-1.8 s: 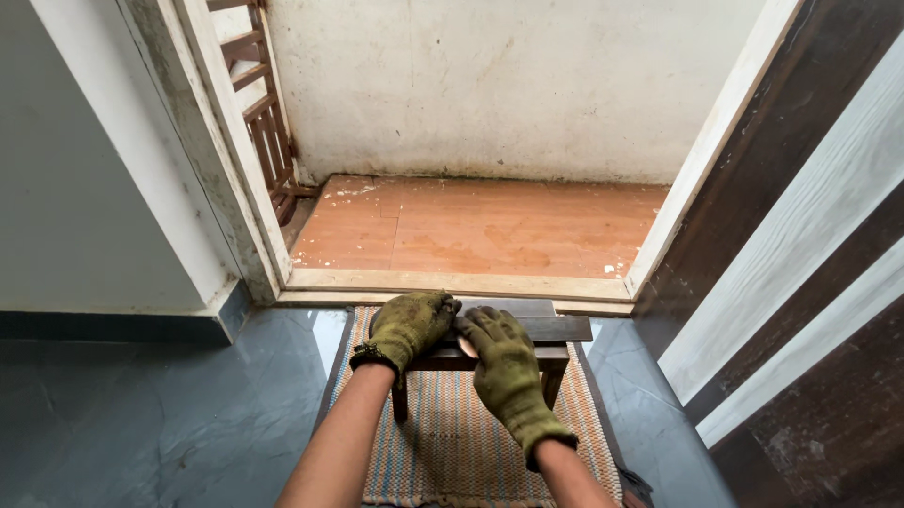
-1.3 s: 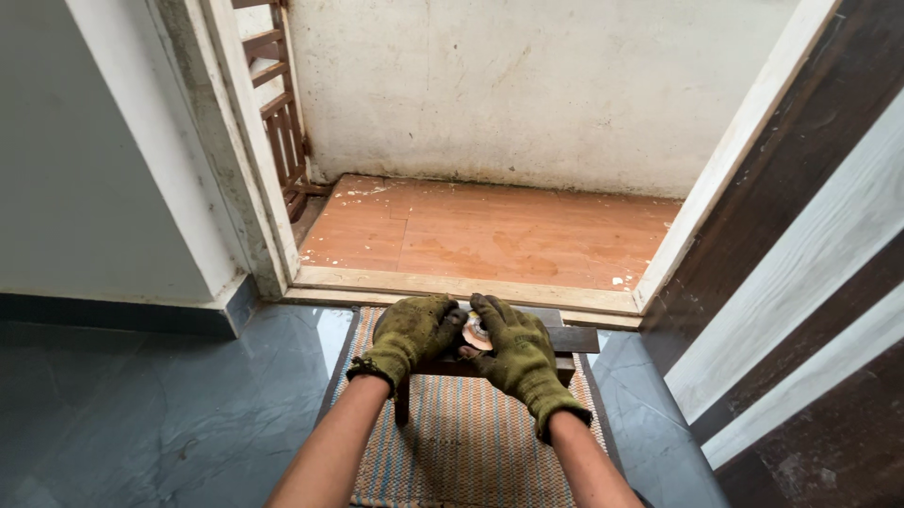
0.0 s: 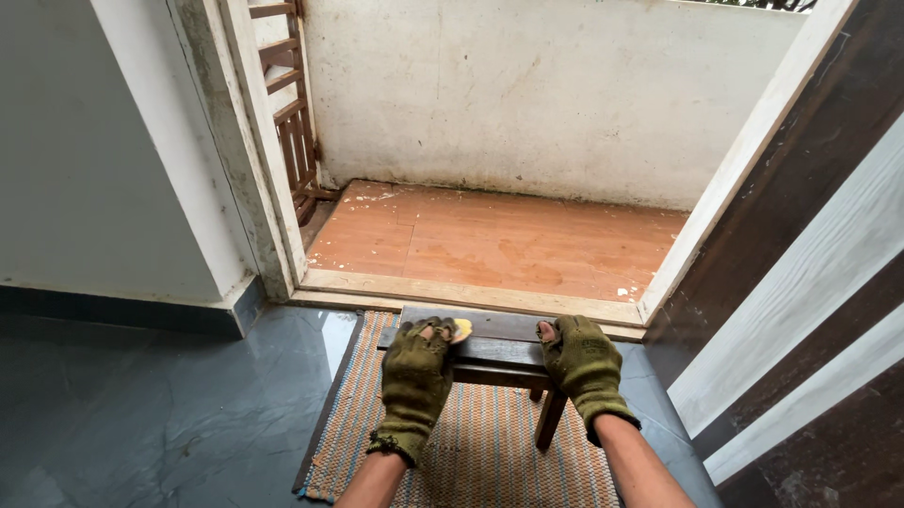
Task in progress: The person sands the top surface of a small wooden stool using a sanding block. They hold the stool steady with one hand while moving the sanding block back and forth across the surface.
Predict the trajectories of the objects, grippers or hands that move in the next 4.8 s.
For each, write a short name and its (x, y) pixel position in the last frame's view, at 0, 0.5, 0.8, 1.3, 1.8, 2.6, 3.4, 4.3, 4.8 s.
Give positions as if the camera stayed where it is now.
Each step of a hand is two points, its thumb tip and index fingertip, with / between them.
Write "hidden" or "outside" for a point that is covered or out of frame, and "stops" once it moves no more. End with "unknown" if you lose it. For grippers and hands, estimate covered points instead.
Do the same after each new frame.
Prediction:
small round sanding pad: (455, 330) (441, 330) (446, 320) (435, 307) (447, 326) (453, 324) (475, 342) (476, 338) (452, 337)
dark flat wooden plank: (492, 350) (497, 329) (497, 331) (495, 330) (489, 328) (485, 340) stops
left hand: (448, 346)/(445, 324) (448, 346)/(430, 326) (454, 343)/(460, 320) (435, 325)/(446, 311) (433, 337)/(442, 303) (443, 331)/(449, 325) (453, 353)/(470, 345) (465, 344)/(466, 327) (439, 340)/(441, 325)
right hand: (542, 323)/(558, 329) (543, 312)/(559, 329) (536, 311)/(549, 328) (533, 315)/(547, 330) (520, 320)/(535, 324) stops

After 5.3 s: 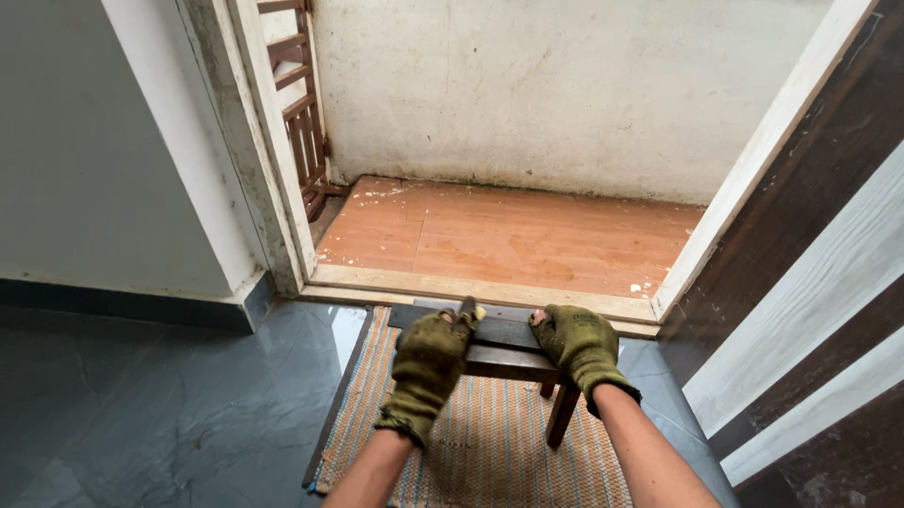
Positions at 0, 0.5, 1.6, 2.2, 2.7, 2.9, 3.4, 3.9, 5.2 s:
small round sanding pad: (475, 313) (478, 326) (446, 316) (477, 319) (484, 325) (460, 313) (435, 304) (430, 300) hidden
left hand: (462, 323)/(457, 316) (465, 331)/(471, 319) (441, 315)/(429, 317) (474, 326)/(471, 321) (478, 328)/(482, 322) (451, 319)/(452, 314) (432, 309)/(430, 307) (432, 313)/(435, 307) (445, 330)/(456, 311)

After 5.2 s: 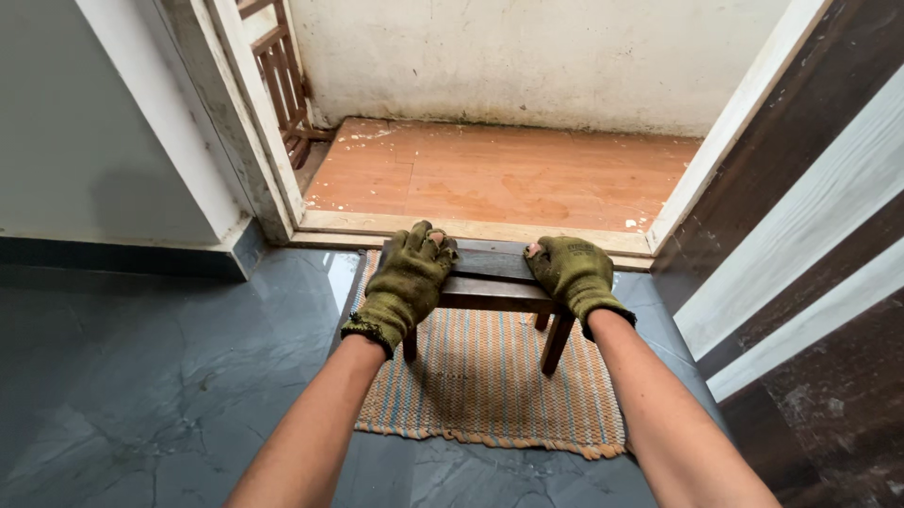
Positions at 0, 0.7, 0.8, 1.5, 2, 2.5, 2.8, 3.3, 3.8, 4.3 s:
left hand: (434, 269)/(445, 250) (428, 241)/(437, 239) (411, 251)/(426, 236) (440, 280)/(462, 256) (441, 275)/(452, 267) (474, 276)/(488, 258) (449, 250)/(445, 270) (444, 255)/(453, 260) (424, 251)/(430, 249) (432, 261)/(440, 256)

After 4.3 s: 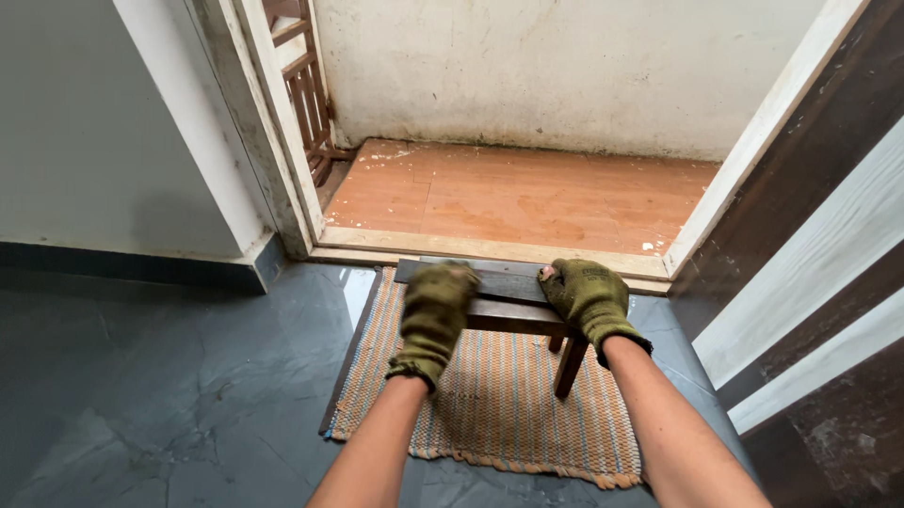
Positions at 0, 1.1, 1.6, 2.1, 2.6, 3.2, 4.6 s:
left hand: (450, 277)/(458, 272) (461, 275)/(459, 260) (467, 274)/(460, 264) (469, 287)/(473, 274) (449, 269)/(449, 283) (475, 276)/(479, 271) (457, 285)/(472, 268)

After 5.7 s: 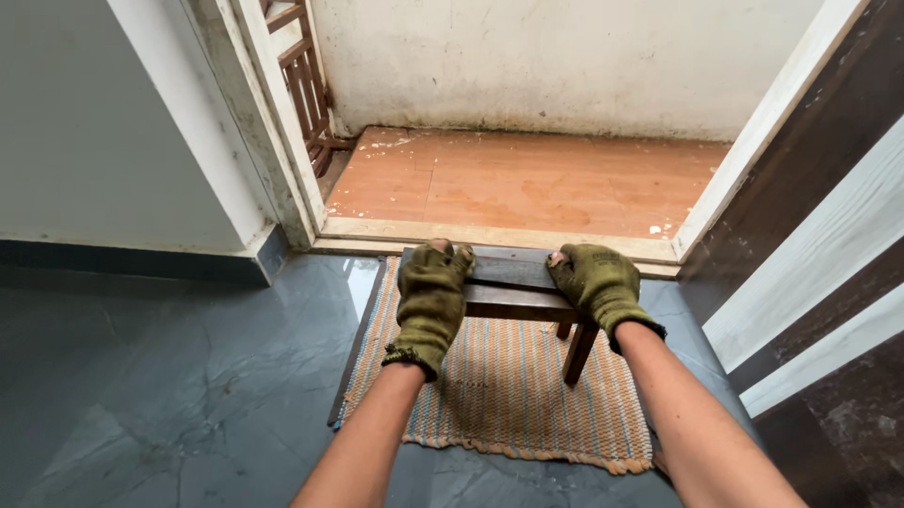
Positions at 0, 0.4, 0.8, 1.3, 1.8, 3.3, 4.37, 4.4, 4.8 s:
small round sanding pad: hidden hidden hidden hidden hidden (418, 259) (481, 257) (481, 257) (488, 275)
left hand: (461, 253)/(450, 258) (468, 280)/(487, 272) (481, 277)/(480, 262) (471, 273)/(481, 254) (459, 278)/(482, 263) (402, 263)/(421, 248) (481, 274)/(479, 243) (483, 273)/(479, 243) (491, 282)/(482, 243)
right hand: (552, 250)/(562, 261) (552, 248)/(561, 258) (550, 247)/(561, 258) (552, 247)/(561, 255) (551, 249)/(560, 258) (550, 247)/(560, 257) (512, 274)/(515, 234) (507, 275)/(510, 235) (482, 289)/(477, 239)

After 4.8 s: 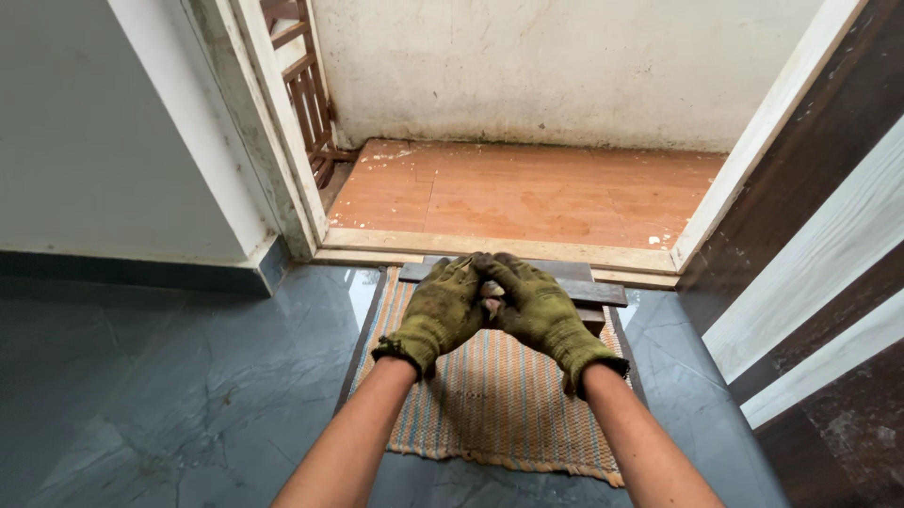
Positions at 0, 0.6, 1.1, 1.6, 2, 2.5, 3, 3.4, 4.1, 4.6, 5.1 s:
small round sanding pad: (490, 292) (549, 291) (598, 296) (516, 298) (513, 294) (574, 295) (528, 293) (496, 292) (502, 294) (539, 287) (498, 281)
left hand: (493, 299)/(484, 260) (483, 295)/(447, 253) (567, 306)/(571, 296) (448, 291)/(421, 268) (436, 289)/(425, 268) (453, 260)/(439, 281) (456, 255)/(439, 284) (453, 255)/(437, 282) (448, 253)/(439, 279) stops
right hand: (484, 306)/(479, 256) (546, 298)/(544, 270) (599, 287)/(601, 263) (518, 312)/(512, 274) (539, 313)/(514, 277) (582, 310)/(579, 279) (534, 303)/(528, 274) (513, 309)/(517, 274) (523, 302)/(505, 267) (544, 276)/(537, 258) (515, 300)/(503, 280)

